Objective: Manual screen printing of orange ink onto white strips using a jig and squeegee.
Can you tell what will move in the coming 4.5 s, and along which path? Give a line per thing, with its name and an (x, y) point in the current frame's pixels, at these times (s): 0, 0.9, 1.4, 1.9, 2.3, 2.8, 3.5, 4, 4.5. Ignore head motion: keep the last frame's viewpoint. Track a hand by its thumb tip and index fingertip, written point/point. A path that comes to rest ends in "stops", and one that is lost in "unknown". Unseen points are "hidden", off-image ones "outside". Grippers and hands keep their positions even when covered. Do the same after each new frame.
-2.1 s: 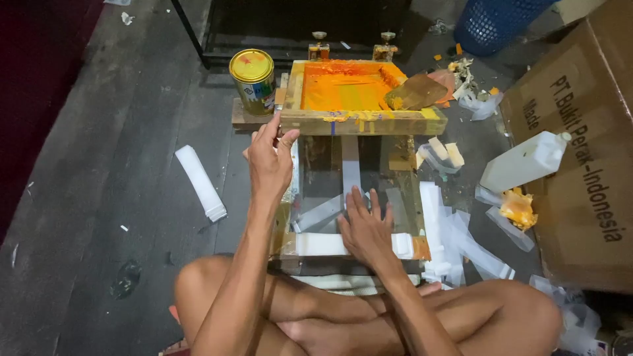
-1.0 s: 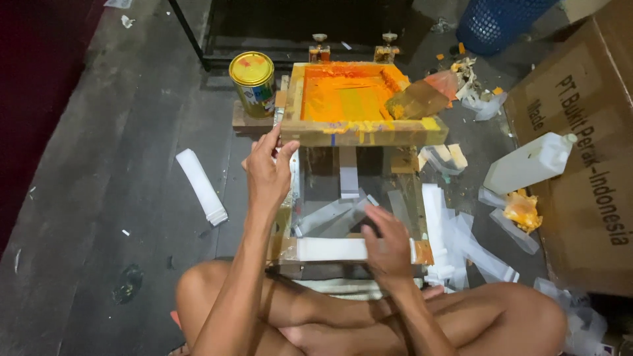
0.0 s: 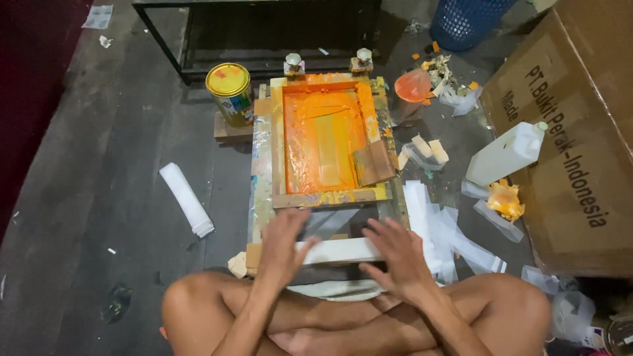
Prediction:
stack of white strips: (344, 250) (340, 247) (333, 238) (332, 238) (332, 238) (335, 241) stops
left hand: (318, 241)/(310, 213) (310, 251)/(310, 246) (302, 243)/(302, 243) (296, 255)/(297, 225) (277, 232)/(283, 216) (312, 259)/(303, 223) (305, 264)/(309, 242) (293, 246)/(290, 223) (310, 259)/(308, 235)
right hand: (365, 271)/(365, 231) (375, 256)/(375, 255) (374, 246)/(368, 240) (375, 253)/(369, 232) (382, 238)/(387, 216) (367, 258)/(367, 224) (372, 253)/(367, 238) (389, 242)/(379, 221) (368, 257)/(366, 235)

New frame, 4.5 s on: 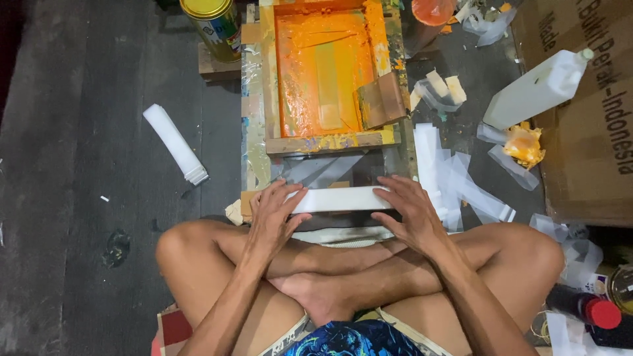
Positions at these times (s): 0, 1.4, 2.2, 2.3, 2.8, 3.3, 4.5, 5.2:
wooden printing screen with orange ink: (324, 71) (324, 71) (324, 71) (324, 71) (324, 57) (322, 57) (314, 64) (314, 64)
wooden squeegee: (382, 100) (327, 57) (376, 92) (386, 96) (378, 83) stops
translucent white strip: hidden hidden hidden hidden (331, 137) (333, 151) (86, 104) (161, 136)
left hand: (311, 215)/(308, 191) (302, 161)/(266, 121) (300, 159)/(270, 122) (298, 153)/(268, 120) (290, 118)/(252, 91) (291, 125)/(254, 98) (170, 163)/(177, 162) (168, 154)/(176, 151)
right hand: (373, 213)/(371, 189) (331, 72)/(330, 58) (372, 105)/(388, 82) (388, 105)/(409, 81) (353, 176)/(348, 166) (359, 176)/(356, 173) (85, 83)/(74, 79) (192, 161)/(190, 162)

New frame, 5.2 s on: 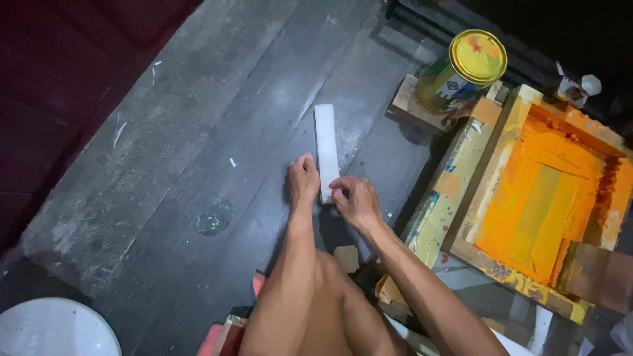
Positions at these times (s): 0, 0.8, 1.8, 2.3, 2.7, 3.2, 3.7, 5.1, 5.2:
stack of white strips: (504, 344) (504, 344) (504, 344) (504, 344) (504, 344) (480, 352) (477, 353) outside outside
left hand: (307, 159)/(309, 156) (322, 145)/(316, 140) (323, 167)/(314, 161) (323, 165)/(311, 163) (352, 183)/(350, 165) outside/(462, 314) (443, 347)/(454, 320) outside outside
right hand: (336, 192)/(331, 190) (339, 162)/(337, 148) (341, 164)/(338, 147) (342, 163)/(340, 146) (401, 205)/(395, 178) outside/(526, 352) outside/(508, 351) outside outside

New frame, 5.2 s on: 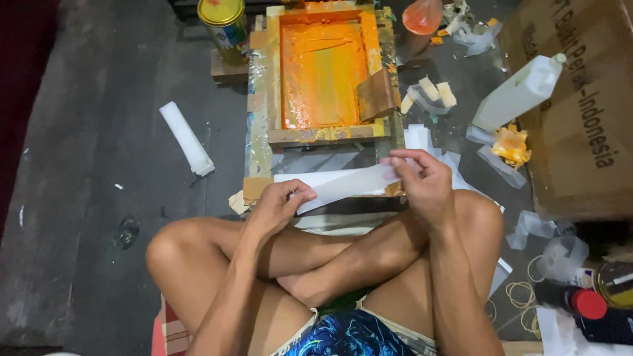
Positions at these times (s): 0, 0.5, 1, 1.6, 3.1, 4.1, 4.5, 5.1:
wooden printing screen with orange ink: (322, 75) (322, 75) (320, 77) (322, 30) (321, 31) (322, 50) (324, 82) (327, 82)
translucent white strip: (346, 185) (355, 178) (339, 170) (315, 111) (319, 108) (320, 120) hidden hidden
left hand: (313, 197)/(312, 200) (313, 179)/(317, 182) (282, 149)/(269, 134) (263, 66)/(241, 52) (260, 69)/(240, 55) (271, 102)/(251, 88) (284, 149)/(268, 137) (284, 103)/(269, 101)
right hand: (389, 159)/(387, 149) (406, 168)/(404, 155) (395, 176)/(383, 169) (330, 167)/(326, 149) (316, 162)/(320, 135) (328, 173)/(331, 151) (335, 174)/(332, 156) (360, 106)/(378, 84)

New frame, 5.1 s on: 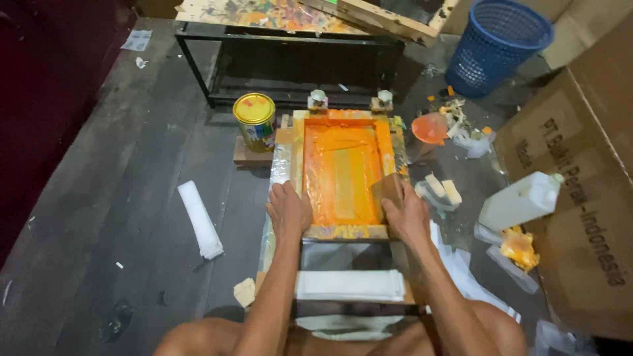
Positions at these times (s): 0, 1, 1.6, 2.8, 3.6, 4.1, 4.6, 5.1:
wooden squeegee: (388, 192) (317, 187) (318, 147) (313, 177) (310, 163) (316, 131) (309, 166) (318, 129)
left hand: (306, 191)/(290, 187) (298, 186)/(286, 184) (298, 181)/(288, 182) (298, 183)/(287, 181) (298, 180)/(286, 180) stops
right hand: (380, 202)/(397, 182) (355, 215)/(345, 213) (345, 172)/(340, 170) (355, 218)/(339, 206) (354, 201)/(343, 191) (340, 162)/(340, 146) (357, 209)/(348, 196) (342, 156)/(341, 144)

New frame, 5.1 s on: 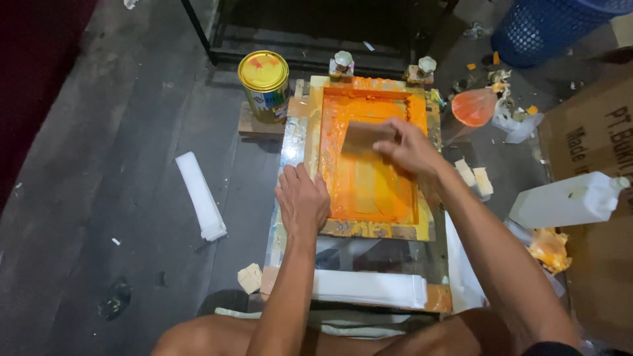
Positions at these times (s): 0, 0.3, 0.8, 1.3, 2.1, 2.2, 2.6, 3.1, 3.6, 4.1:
wooden squeegee: (369, 138) (368, 168) (370, 169) (371, 191) (373, 149) (372, 181) (371, 190) (373, 194) (441, 215) (448, 219)
left hand: (318, 173)/(306, 169) (319, 175)/(307, 170) (321, 176)/(306, 173) (319, 176)/(306, 173) (318, 175)/(305, 172) (319, 178)/(305, 174) (316, 177)/(305, 174) (318, 176)/(304, 172) (317, 220)/(307, 205) (317, 242)/(309, 223)
right hand: (376, 151)/(375, 135) (373, 182)/(367, 164) (379, 177)/(374, 162) (379, 203)/(375, 185) (375, 168)/(376, 148) (379, 196)/(374, 176) (384, 191)/(381, 177) (377, 205)/(377, 187) (431, 217)/(448, 208) (452, 256)/(454, 247)

